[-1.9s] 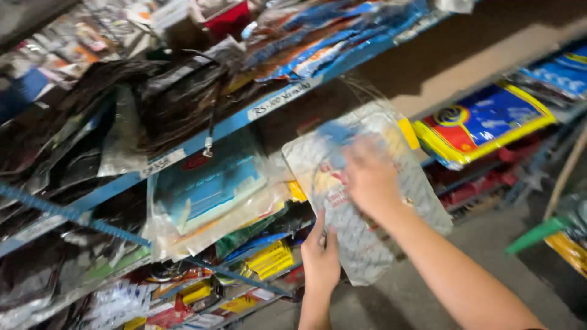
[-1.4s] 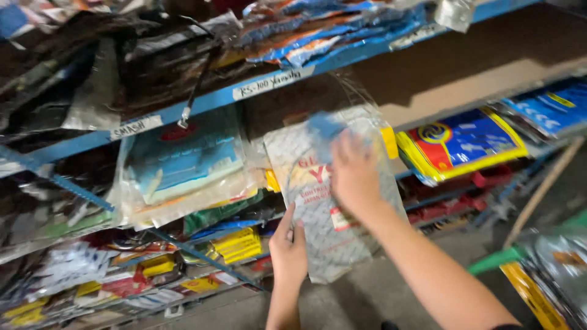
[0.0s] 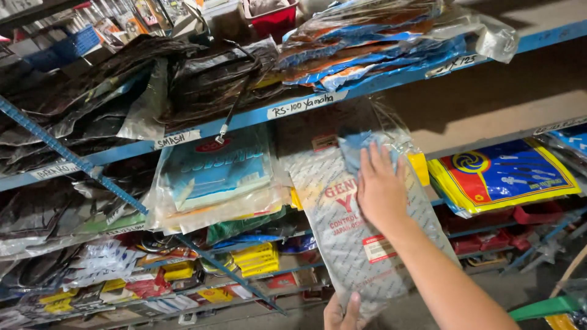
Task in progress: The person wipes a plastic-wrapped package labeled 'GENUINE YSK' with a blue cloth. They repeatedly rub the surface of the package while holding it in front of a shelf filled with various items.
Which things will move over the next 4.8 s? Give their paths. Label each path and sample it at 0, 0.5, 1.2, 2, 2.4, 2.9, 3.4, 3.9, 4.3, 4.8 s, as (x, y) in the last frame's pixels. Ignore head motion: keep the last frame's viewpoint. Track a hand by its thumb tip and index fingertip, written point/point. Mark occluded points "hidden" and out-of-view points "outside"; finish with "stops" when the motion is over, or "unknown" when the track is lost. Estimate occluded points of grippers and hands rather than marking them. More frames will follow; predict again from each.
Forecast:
blue cloth: (362, 149) (306, 245) (309, 256) (389, 203) (320, 249) (328, 217) (383, 167) (372, 196) (326, 239) (373, 199)
right hand: (359, 175)/(362, 150) (328, 262)/(320, 243) (335, 276)/(325, 263) (400, 228)/(387, 215) (344, 268)/(331, 258) (343, 238)/(335, 232) (387, 193)/(377, 181) (388, 221)/(376, 211) (353, 251)/(340, 247) (392, 224)/(376, 211)

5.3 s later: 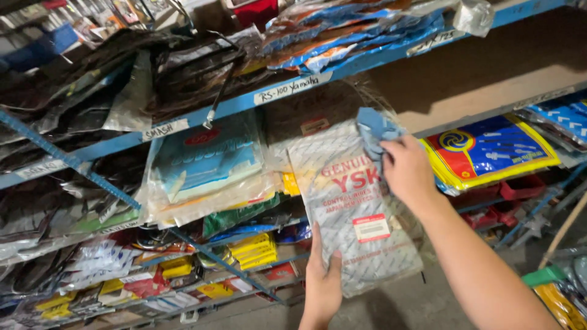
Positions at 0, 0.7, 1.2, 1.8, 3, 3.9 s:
GENUINE YSK plastic package: (355, 205) (357, 213) (361, 215) (358, 212) (358, 208) (356, 204)
blue cloth: (376, 131) (378, 125) (325, 150) (372, 128) (351, 151) (313, 198)
left hand: (337, 259)/(317, 227) (335, 258)/(317, 233) (333, 261)/(318, 235) (335, 260)/(317, 233) (327, 239)/(321, 220) (316, 229)/(303, 212)
right hand: (383, 162)/(377, 151) (379, 142)/(376, 129) (342, 167)/(335, 157) (378, 144)/(376, 132) (357, 177)/(353, 168) (327, 220)/(312, 206)

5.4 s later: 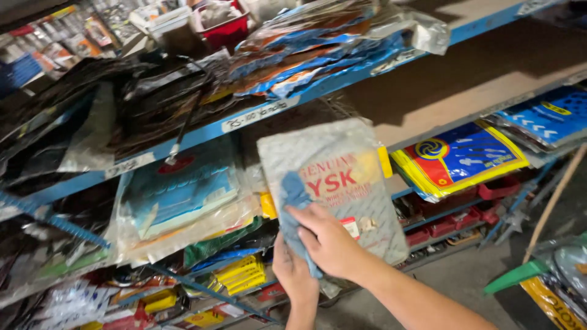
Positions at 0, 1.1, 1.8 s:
blue cloth: (295, 209) (330, 179) (368, 200)
left hand: (296, 241)/(292, 225) (296, 234)/(284, 215) (284, 240)/(278, 224)
right hand: (303, 230)/(286, 208) (342, 207)/(325, 188) (379, 224)/(369, 209)

